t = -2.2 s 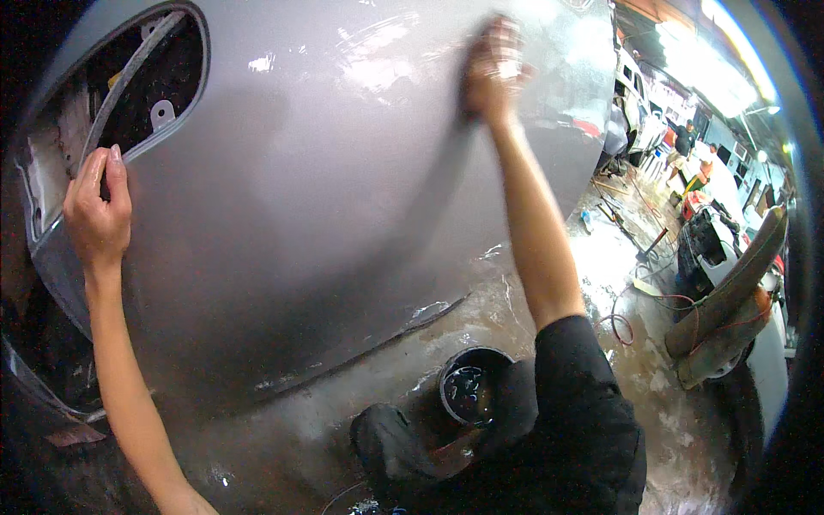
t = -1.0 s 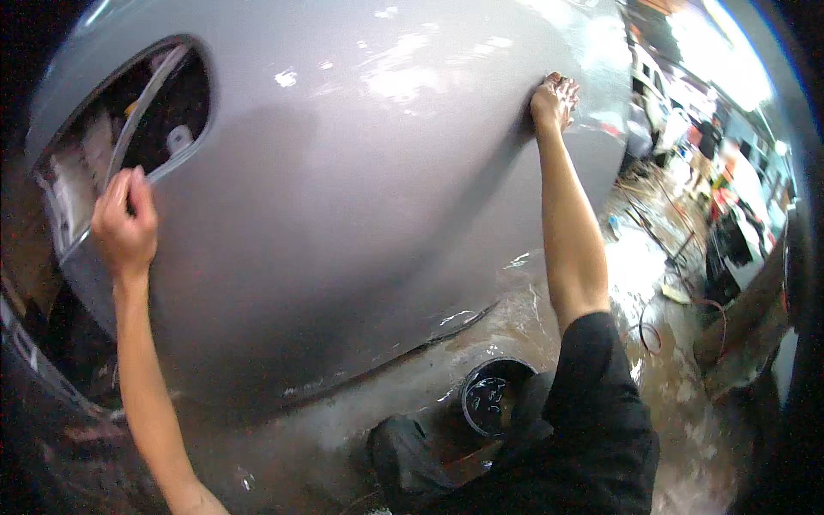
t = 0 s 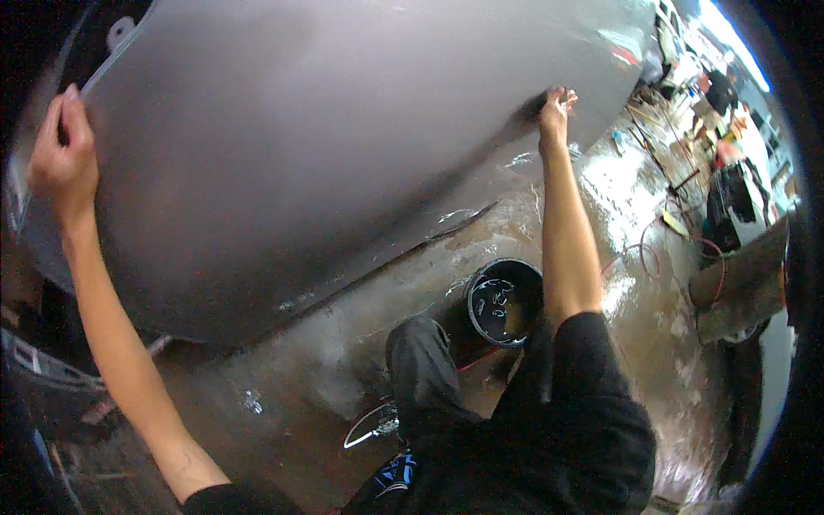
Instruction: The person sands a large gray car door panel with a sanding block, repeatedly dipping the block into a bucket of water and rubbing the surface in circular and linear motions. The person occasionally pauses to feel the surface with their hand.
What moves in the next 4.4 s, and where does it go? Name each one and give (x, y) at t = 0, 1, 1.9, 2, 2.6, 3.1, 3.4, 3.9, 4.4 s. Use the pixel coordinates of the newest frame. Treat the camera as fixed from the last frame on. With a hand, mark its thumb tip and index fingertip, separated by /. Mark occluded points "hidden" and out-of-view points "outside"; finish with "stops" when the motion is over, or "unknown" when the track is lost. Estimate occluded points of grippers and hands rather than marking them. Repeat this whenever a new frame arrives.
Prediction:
olive-green sanding block: (551, 104) (562, 117) (512, 180) (552, 158) (550, 123) (531, 101) (453, 167) (421, 186) (370, 246)
right hand: (534, 92)/(559, 88) (537, 106)/(565, 97) (510, 168)/(528, 164) (551, 149)/(561, 152) (529, 121)/(556, 113) (491, 114)/(518, 87) (434, 173)/(470, 131) (409, 186)/(442, 156) (353, 241)/(394, 215)

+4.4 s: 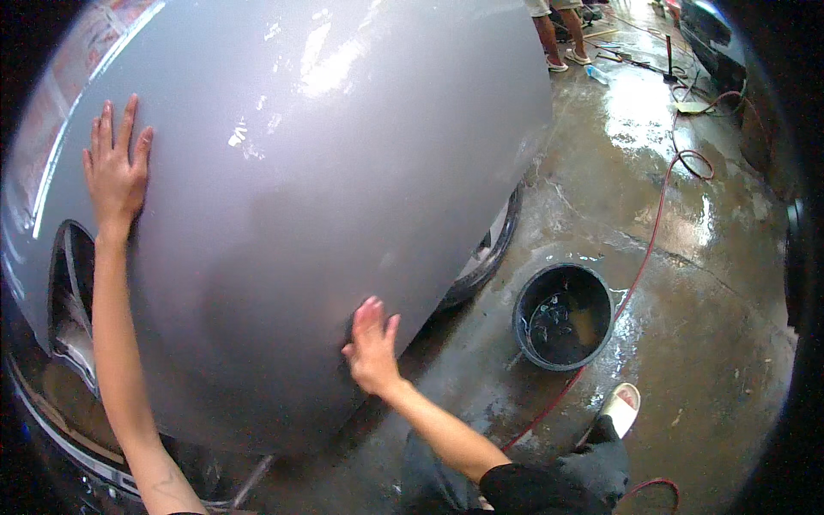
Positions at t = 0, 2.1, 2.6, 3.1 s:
olive-green sanding block: (366, 332) (473, 234) (472, 224) (433, 288)
right hand: (351, 334)/(370, 296) (462, 231)/(486, 225) (456, 227)/(479, 210) (427, 284)/(450, 267)

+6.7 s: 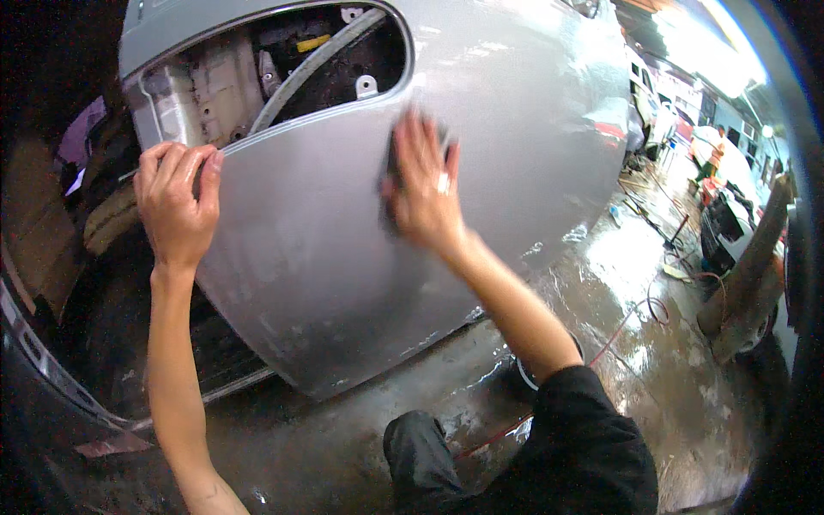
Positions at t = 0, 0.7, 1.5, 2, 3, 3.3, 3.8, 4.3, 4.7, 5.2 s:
olive-green sanding block: (416, 167) (532, 152) (234, 211) (283, 317) (469, 130) (370, 152) (416, 145) (548, 142) (498, 105) (485, 64)
left hand: (217, 155)/(207, 152) (214, 148)/(207, 141) (151, 120)/(147, 107) (168, 108)/(180, 88) (165, 113)/(175, 99) (154, 122)/(165, 109) (153, 127)/(165, 111) (143, 155)/(147, 148) (117, 181)/(112, 185) (104, 200)/(98, 199)
right hand: (392, 173)/(407, 119) (501, 135)/(524, 124) (231, 226)/(211, 167) (262, 331)/(239, 291) (411, 130)/(439, 94) (342, 176)/(335, 118) (383, 147)/(404, 94) (533, 139)/(555, 124) (471, 120)/(477, 83) (460, 83)/(469, 50)

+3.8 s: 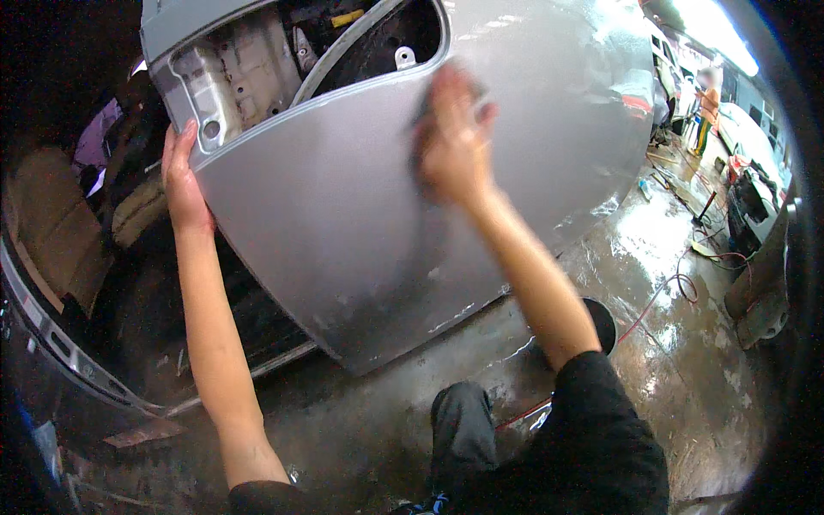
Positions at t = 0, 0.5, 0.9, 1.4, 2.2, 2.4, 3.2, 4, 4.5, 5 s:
olive-green sanding block: (449, 122) (576, 115) (525, 81) (508, 41) outside (259, 4) (248, 23) (214, 21) (237, 12) (273, 3)
left hand: (186, 123)/(195, 107) (177, 151)/(179, 144) (153, 178)/(146, 182) (140, 197)/(132, 198) (202, 150)/(212, 164) (203, 155)/(212, 169) (216, 144)/(224, 162) (220, 138)/(230, 158) (207, 148)/(217, 164) (194, 162)/(204, 172)
right hand: (417, 126)/(433, 74) (561, 112)/(582, 98) (499, 96)/(502, 60) (486, 61)/(491, 28) (316, 17)/outside (249, 38)/(224, 11) (226, 43)/(209, 10) (200, 48)/(176, 15) (231, 48)/(196, 25) (275, 31)/(262, 1)

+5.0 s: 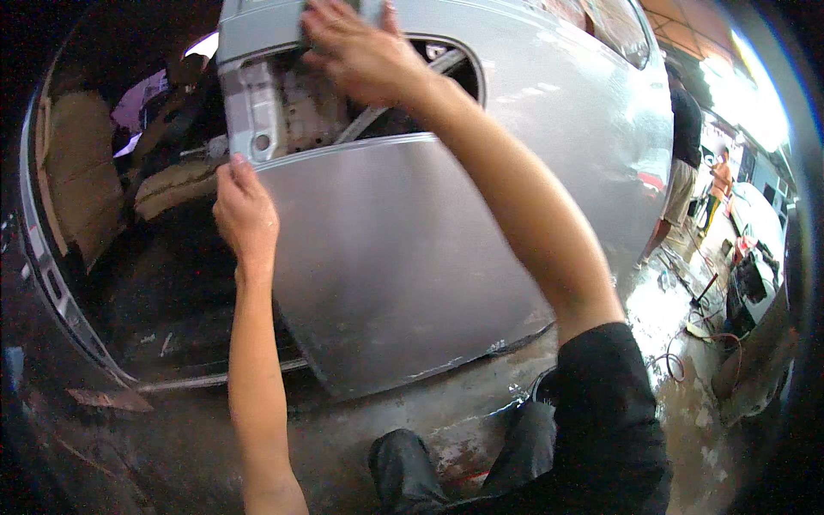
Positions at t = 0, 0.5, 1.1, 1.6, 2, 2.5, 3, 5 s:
olive-green sanding block: (345, 26) (442, 44) (579, 78) (328, 37) (364, 25) (496, 33) (609, 136) (574, 142)
left hand: (238, 158)/(244, 169) (343, 100)/(318, 48) (311, 83)/(283, 48) (318, 176)/(309, 155) (331, 171)/(317, 152) (333, 168)/(319, 149) (317, 163)/(307, 149) (306, 153)/(296, 146)
right hand: (341, 54)/(335, 21) (421, 70)/(419, 28) (563, 68)/(572, 45) (317, 66)/(290, 31) (352, 48)/(324, 19) (479, 33)/(484, 6) (584, 121)/(597, 104) (566, 139)/(580, 120)

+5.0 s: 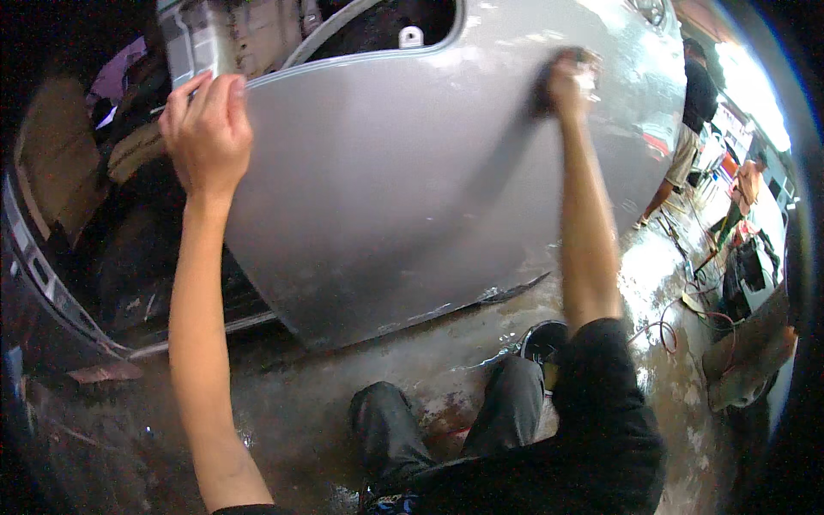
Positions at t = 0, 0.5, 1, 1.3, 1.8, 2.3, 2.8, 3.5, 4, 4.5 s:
olive-green sanding block: (568, 75) (609, 173) (600, 148) (450, 95) (534, 283) (502, 371) (537, 359) (552, 327) (568, 322) (571, 327)
dark wet cloth: hidden hidden hidden hidden hidden hidden hidden hidden (554, 321) (572, 324)
left hand: (241, 81)/(232, 77) (236, 92)/(230, 85) (201, 93)/(197, 88) (190, 96)/(187, 92) (164, 95)/(162, 84) (467, 181)/(493, 147) unknown
right hand: (558, 71)/(575, 53) (602, 153)/(615, 155) (590, 132)/(608, 126) (439, 131)/(444, 72) (546, 277)/(542, 281) (509, 364)/(510, 366) (539, 357)/(535, 358) (564, 317)/(557, 314) (582, 319)/(568, 317) (569, 318)/(560, 306)

